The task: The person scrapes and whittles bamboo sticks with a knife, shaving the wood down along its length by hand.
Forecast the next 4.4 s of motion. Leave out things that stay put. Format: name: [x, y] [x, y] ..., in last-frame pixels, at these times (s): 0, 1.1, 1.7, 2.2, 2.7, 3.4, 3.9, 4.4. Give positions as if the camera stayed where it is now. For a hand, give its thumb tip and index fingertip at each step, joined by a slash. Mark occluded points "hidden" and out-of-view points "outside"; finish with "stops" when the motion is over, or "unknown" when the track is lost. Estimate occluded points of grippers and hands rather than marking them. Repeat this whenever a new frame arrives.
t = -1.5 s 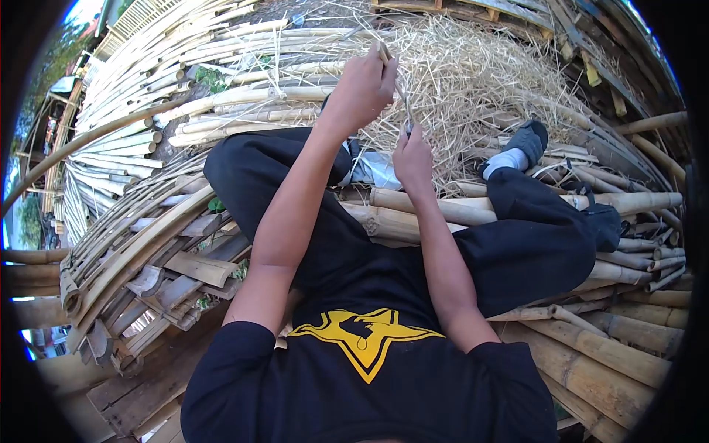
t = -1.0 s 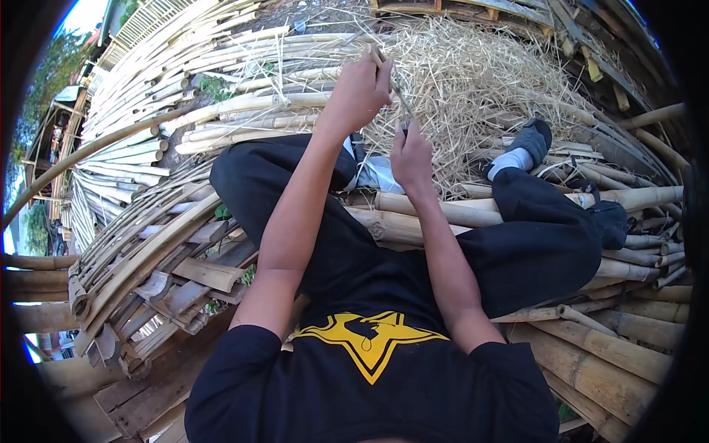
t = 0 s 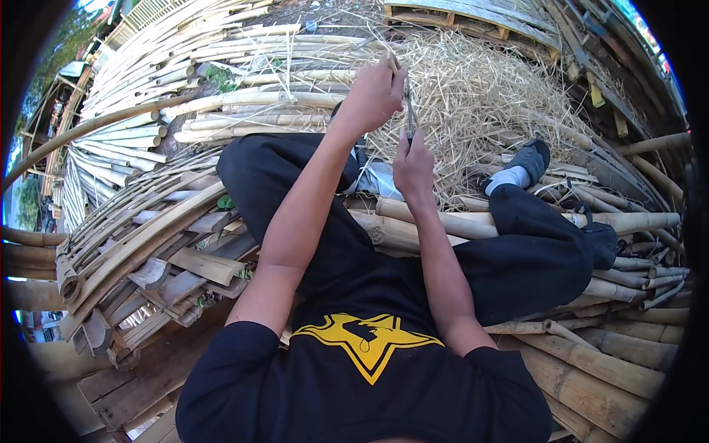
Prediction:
thin bamboo stick: [402, 84] [402, 81] [400, 81] [394, 84] [397, 95] hidden hidden [386, 89]
left hand: [406, 74]/[396, 78] [407, 77]/[394, 75] [393, 42]/[402, 79] [387, 45]/[397, 75] [390, 56]/[392, 86] [392, 58]/[392, 79] [390, 54]/[386, 72] [385, 52]/[389, 76]

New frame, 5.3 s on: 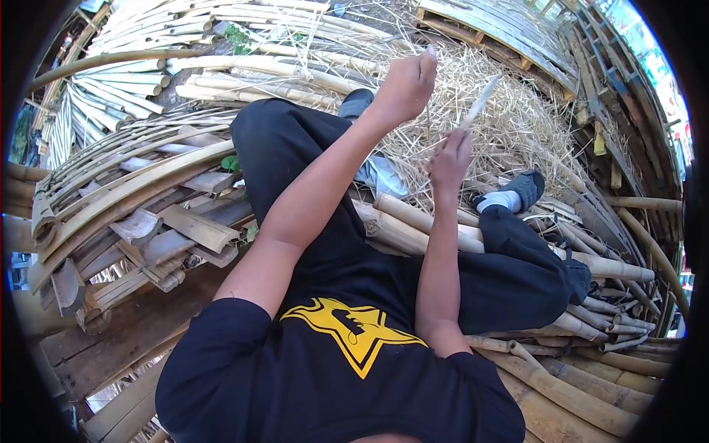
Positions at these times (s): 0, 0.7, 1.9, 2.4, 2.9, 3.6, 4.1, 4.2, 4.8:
knife with dark handle: [474, 112] [472, 117] [429, 130] [428, 129] [425, 141] [442, 117] [420, 135] [448, 110] [410, 146]
left hand: [432, 50]/[423, 79] [428, 50]/[424, 80] [440, 49]/[421, 79] [441, 60]/[422, 88] [442, 67]/[425, 90] [442, 52]/[424, 80] [436, 47]/[419, 76] stops
right hand: [452, 131]/[439, 139] [448, 137]/[444, 141] [427, 146]/[426, 160] [428, 141]/[426, 151] [422, 157]/[421, 166] [434, 136]/[431, 144] [419, 147]/[418, 154] [436, 129]/[425, 139] [413, 158]/[415, 173]

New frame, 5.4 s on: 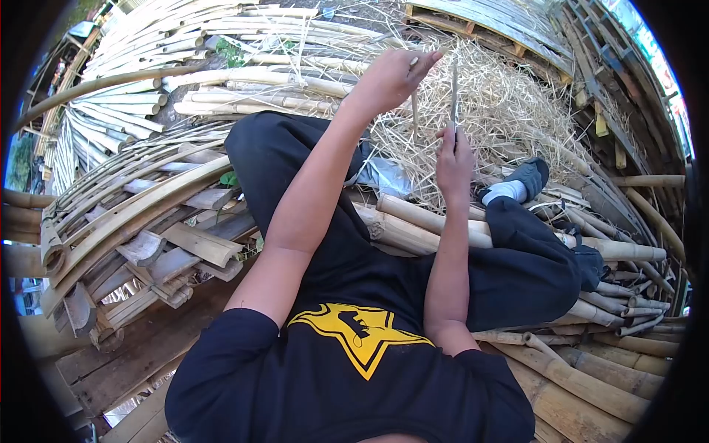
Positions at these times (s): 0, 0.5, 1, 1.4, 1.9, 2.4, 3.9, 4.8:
knife with dark handle: [454, 106] [443, 109] [460, 107] [422, 129] [420, 143] [444, 154] [428, 120] [426, 129]
thin bamboo stick: [414, 97] [416, 100] [419, 103] [419, 104] [424, 104] [427, 93] stops
left hand: [439, 62]/[413, 76] [440, 67]/[419, 74] [445, 72]/[438, 75] [439, 69]/[416, 85] [446, 69]/[418, 87] [438, 63]/[421, 66] [434, 71]/[425, 70] [434, 67]/[427, 67]
right hand: [451, 131]/[441, 139] [436, 127]/[430, 140] [447, 123]/[438, 135] [425, 138]/[423, 150] [418, 155]/[421, 167] [444, 168]/[449, 184] [424, 130]/[419, 142] [419, 135]/[415, 148]

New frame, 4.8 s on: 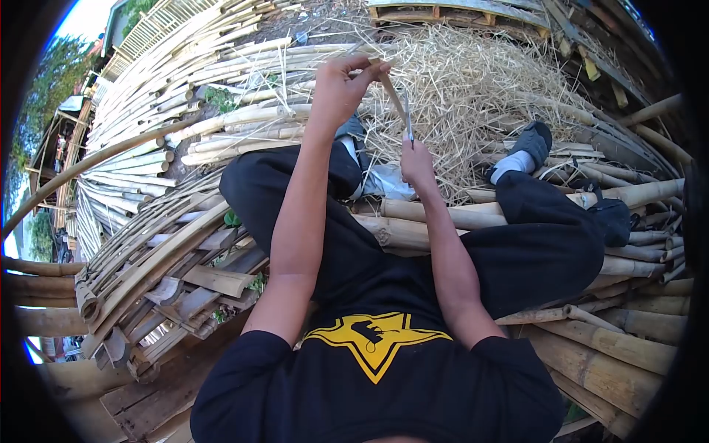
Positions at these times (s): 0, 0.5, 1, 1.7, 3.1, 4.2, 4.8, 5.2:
knife with dark handle: [409, 125] [404, 117] [423, 128] [401, 116] [400, 114] [399, 109] stops
right hand: [403, 133]/[404, 147] [401, 135]/[401, 148] [419, 137]/[419, 153] [400, 131]/[399, 146] [404, 129]/[405, 144] [404, 122]/[406, 139] [401, 125]/[402, 138] [396, 122]/[397, 131]

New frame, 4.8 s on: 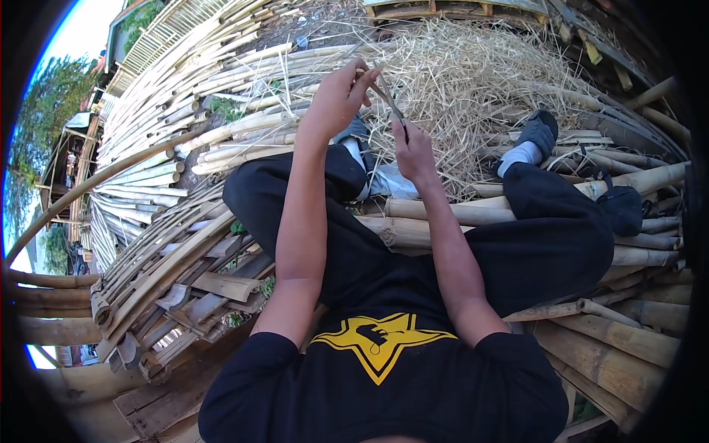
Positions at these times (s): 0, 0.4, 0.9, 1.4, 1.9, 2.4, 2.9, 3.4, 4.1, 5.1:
knife with dark handle: [394, 106] [392, 107] [390, 106] [404, 122] [389, 116] [384, 114] [397, 118] [383, 108] [385, 112] [389, 114]
left hand: [376, 74]/[367, 80] [373, 74]/[367, 81] [370, 77]/[362, 83] [368, 73]/[361, 80] [348, 71]/[345, 76] [355, 80]/[347, 72] [354, 83]/[346, 74] [353, 79]/[344, 71] stops
right hand: [398, 124]/[401, 136] [392, 121]/[396, 130] [395, 124]/[397, 133] [402, 134]/[407, 152] [392, 130]/[397, 143] [392, 125]/[393, 136] [401, 131]/[403, 144] [394, 128]/[394, 140] stops

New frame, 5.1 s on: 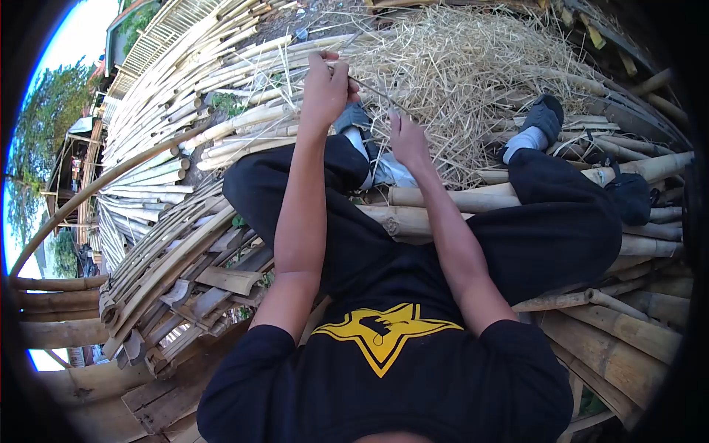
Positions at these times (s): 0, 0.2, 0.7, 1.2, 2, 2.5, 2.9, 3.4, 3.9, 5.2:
knife with dark handle: [389, 102] [368, 97] [371, 92] [403, 102] [414, 122] [423, 57] [419, 91] [422, 56] [448, 55] [394, 100]
thin bamboo stick: [368, 87] [367, 86] [368, 85] [381, 77] [379, 80] [379, 77] [380, 78] [373, 85] [360, 81] [368, 79]
left hand: [343, 68]/[336, 62] [344, 65]/[337, 59] [347, 63]/[338, 58] [370, 54]/[366, 60] [364, 55]/[361, 58] [367, 54]/[365, 57] [365, 52]/[363, 56] [351, 58]/[349, 60] [332, 48]/[338, 50] [355, 57]/[356, 62]
right hand: [392, 113]/[397, 123] [381, 109]/[386, 120] [382, 108]/[389, 118] [403, 117]/[400, 127] [411, 121]/[418, 129] [417, 85]/[412, 100] [414, 106]/[419, 118] [426, 84]/[415, 91] [447, 80]/[432, 88] [397, 120]/[403, 124]

